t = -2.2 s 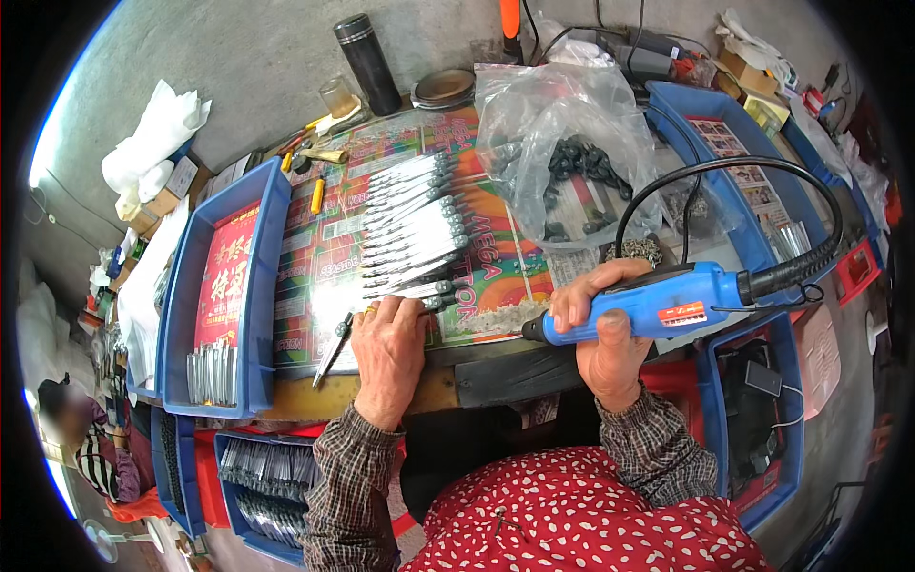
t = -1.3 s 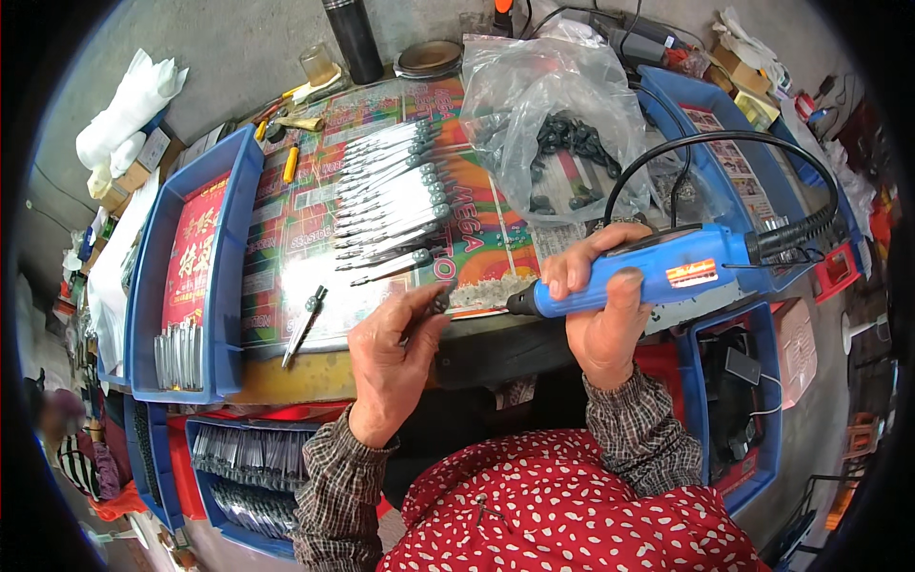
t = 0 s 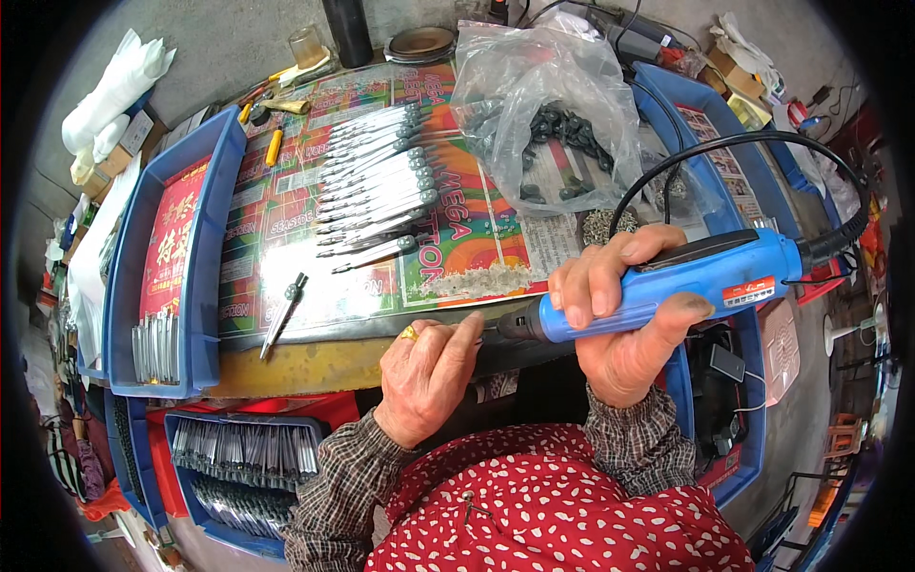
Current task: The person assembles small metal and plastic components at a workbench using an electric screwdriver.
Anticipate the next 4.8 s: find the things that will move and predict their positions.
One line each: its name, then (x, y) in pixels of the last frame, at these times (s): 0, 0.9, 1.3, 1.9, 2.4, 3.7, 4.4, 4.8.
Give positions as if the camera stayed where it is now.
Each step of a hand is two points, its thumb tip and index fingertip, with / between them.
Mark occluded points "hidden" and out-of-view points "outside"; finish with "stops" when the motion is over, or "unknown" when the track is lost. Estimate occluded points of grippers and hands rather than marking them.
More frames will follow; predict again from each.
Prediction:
blue electric screwdriver: (669, 286) (651, 219) (638, 210) (656, 279) (653, 281) (660, 285) stops
right hand: (720, 321)/(635, 249) (620, 216)/(608, 179) (603, 206)/(603, 170) (713, 314)/(630, 234) (706, 319)/(620, 242) (698, 323)/(632, 244) (694, 324)/(633, 244) unknown

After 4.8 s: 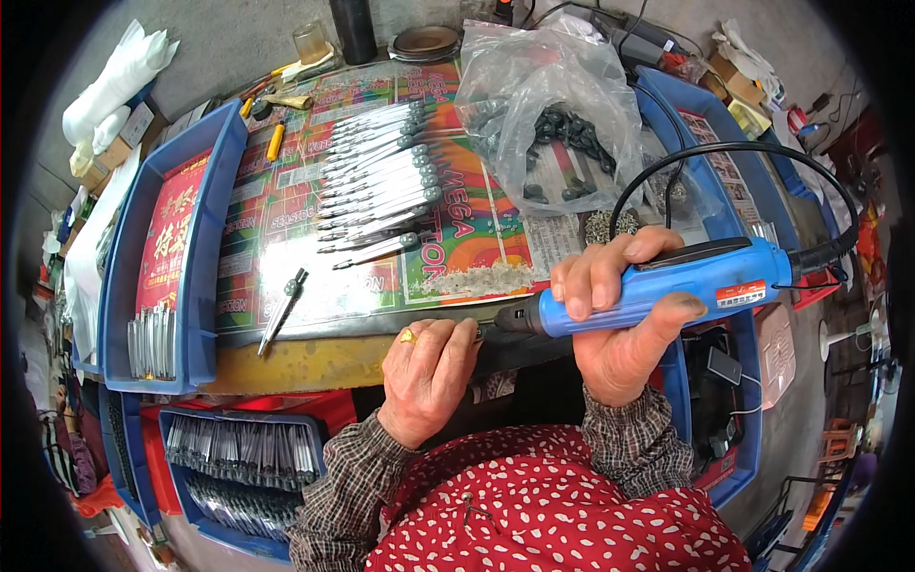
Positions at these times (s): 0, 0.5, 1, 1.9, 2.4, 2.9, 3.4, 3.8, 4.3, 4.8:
blue electric screwdriver: (665, 285) (666, 284) (668, 280) (694, 320) (666, 351) (644, 373) (637, 392) (633, 406) (614, 401) (585, 419)
metal drawing compass with dark plastic head: (476, 336) hidden hidden (458, 355) (443, 384) (443, 389) (457, 390) (466, 379) stops
left hand: (469, 341)/(470, 319) (462, 347)/(476, 319) (467, 339)/(476, 319) (460, 361)/(457, 345) (448, 390)/(449, 379) (453, 394)/(453, 383) (467, 394)/(471, 387) (472, 383)/(473, 384) stops

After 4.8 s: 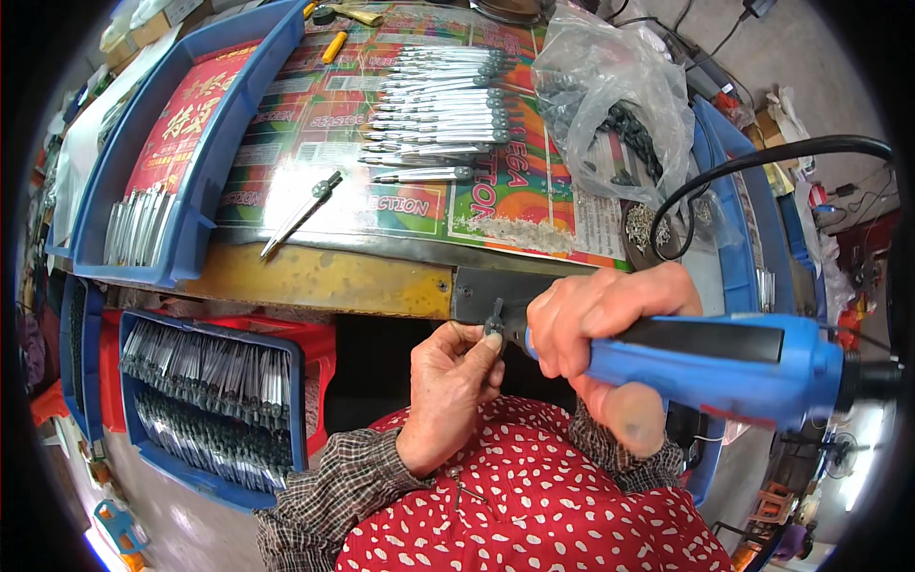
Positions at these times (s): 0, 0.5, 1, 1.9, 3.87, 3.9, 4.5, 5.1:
blue electric screwdriver: (693, 360) (693, 376) (683, 365) (684, 364) (739, 296) (740, 296) (723, 250) (721, 237)
metal drawing compass with dark plastic head: (493, 327) (492, 328) (495, 326) (492, 326) (292, 197) stops
metal drawing compass with dark plastic head: (423, 174) (423, 174) (423, 174) (423, 174) (462, 197) (463, 197) (474, 201) (502, 219)
left hand: (497, 334)/(494, 338) (497, 334)/(494, 338) (498, 334)/(497, 337) (496, 332)/(495, 335) (453, 207)/(450, 190) (456, 209)/(453, 193) (467, 212)/(472, 193) (496, 226)/(510, 204)
right hand: (640, 464)/(606, 323) (650, 491)/(623, 332) (659, 478)/(624, 319) (658, 476)/(618, 324) (696, 309)/(696, 247) (696, 305)/(698, 246) (679, 221)/(702, 202) (681, 208)/(703, 190)

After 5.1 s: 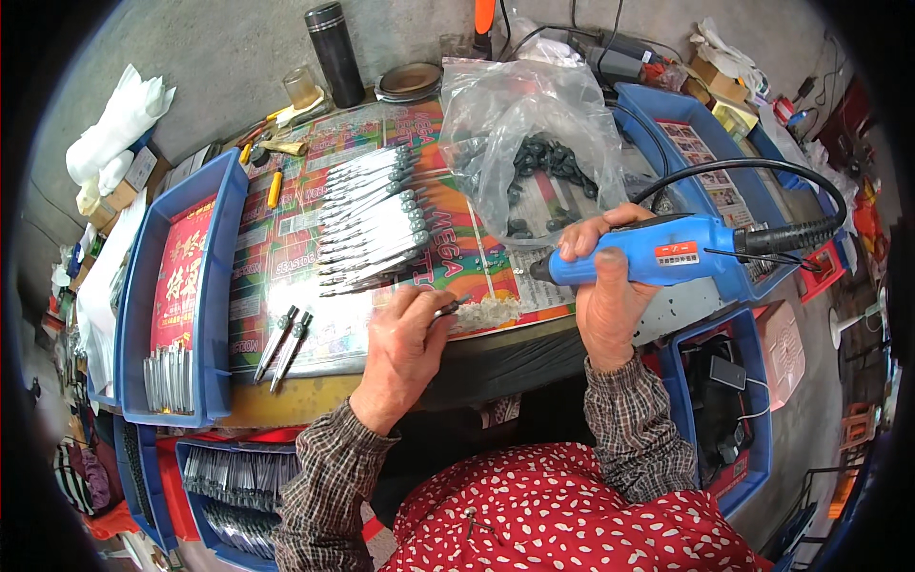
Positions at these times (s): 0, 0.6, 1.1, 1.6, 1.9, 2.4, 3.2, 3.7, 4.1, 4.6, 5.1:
blue electric screwdriver: (646, 253) (651, 266) (653, 272) (656, 272) (660, 273) (655, 276) (662, 277) (663, 280) (641, 280) (659, 280) (664, 280)
metal drawing compass with dark plastic head: (445, 310) (495, 303) (501, 302) (503, 308) (504, 308) (502, 310) (506, 308) (494, 305) (489, 310) (493, 318) (498, 327)
left hand: (443, 317)/(445, 296) (484, 316)/(483, 306) (485, 317)/(490, 293) (484, 319)/(496, 298) (485, 319)/(493, 302) (484, 320)/(491, 303) (483, 322)/(489, 307) (468, 317)/(473, 303) (464, 324)/(470, 313) (467, 335)/(477, 322) (472, 338)/(476, 329)
right hand: (588, 247)/(613, 212) (618, 272)/(612, 231) (615, 292)/(603, 241) (624, 296)/(606, 242) (636, 294)/(619, 239) (626, 294)/(613, 243) (639, 286)/(620, 245) (637, 287)/(622, 249) (607, 285)/(598, 255) (652, 293)/(622, 244) (675, 304)/(627, 244)

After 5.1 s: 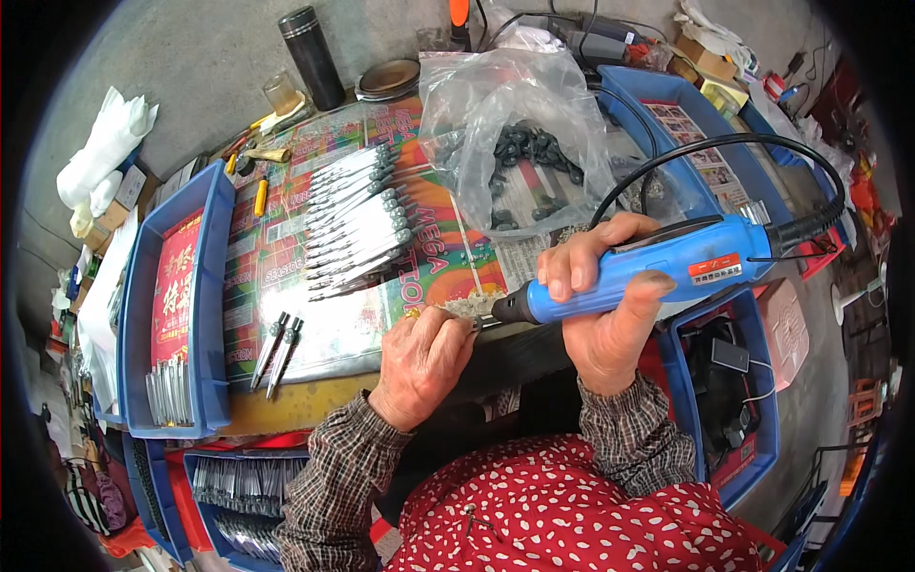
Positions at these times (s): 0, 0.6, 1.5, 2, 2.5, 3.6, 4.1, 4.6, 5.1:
blue electric screwdriver: (650, 266) (645, 266) (653, 269) (647, 269) (660, 278) (608, 381) (583, 409) (573, 430) (552, 438)
metal drawing compass with dark plastic head: (476, 325) (478, 325) hidden hidden (470, 321) (436, 410) (450, 417) (455, 405) (459, 403)
left hand: (461, 334)/(464, 325) (462, 335)/(472, 311) (461, 335)/(472, 316) (460, 333)/(470, 313) (458, 331)/(461, 314) (442, 418)/(445, 407) (457, 422)/(460, 411) (462, 409)/(468, 407) (466, 406)/(470, 407)
right hand: (662, 292)/(610, 230) (658, 295)/(603, 230) (670, 291)/(618, 232) (663, 292)/(611, 233) (673, 296)/(625, 234) (615, 468)/(554, 333) (589, 496)/(530, 365) (555, 507)/(507, 406) (572, 523)/(499, 407)

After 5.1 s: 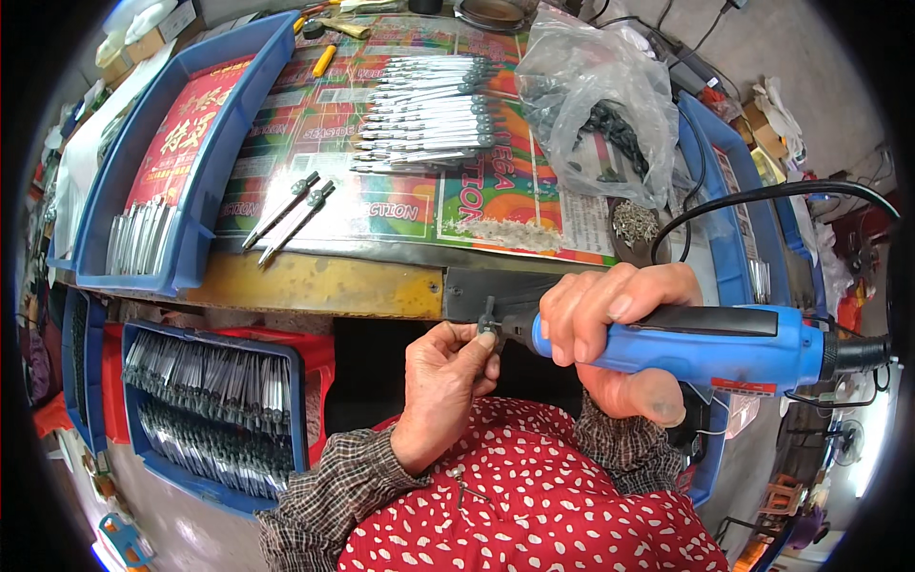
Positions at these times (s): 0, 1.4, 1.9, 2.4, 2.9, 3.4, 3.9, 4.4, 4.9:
blue electric screwdriver: (682, 343) (671, 353) (652, 333) (677, 337) (708, 309) (706, 295) (711, 287) (705, 285) (724, 278)
metal drawing compass with dark plastic head: (486, 327) (486, 324) (485, 323) (489, 333) (380, 241) (331, 194) stops
left hand: (489, 334)/(490, 337) (495, 331)/(493, 336) (495, 332)/(493, 335) (496, 334)/(496, 336) (361, 264)/(358, 257) (299, 207)/(307, 196) (452, 159)/(459, 142) (477, 153)/(490, 134) (470, 139)/(482, 126)
right hand: (677, 443)/(627, 308) (634, 466)/(592, 307) (571, 430)/(557, 281) (643, 412)/(607, 294) (674, 373)/(639, 271) (629, 328)/(646, 257) (652, 315)/(652, 253) (640, 308)/(651, 246) (670, 289)/(674, 235)

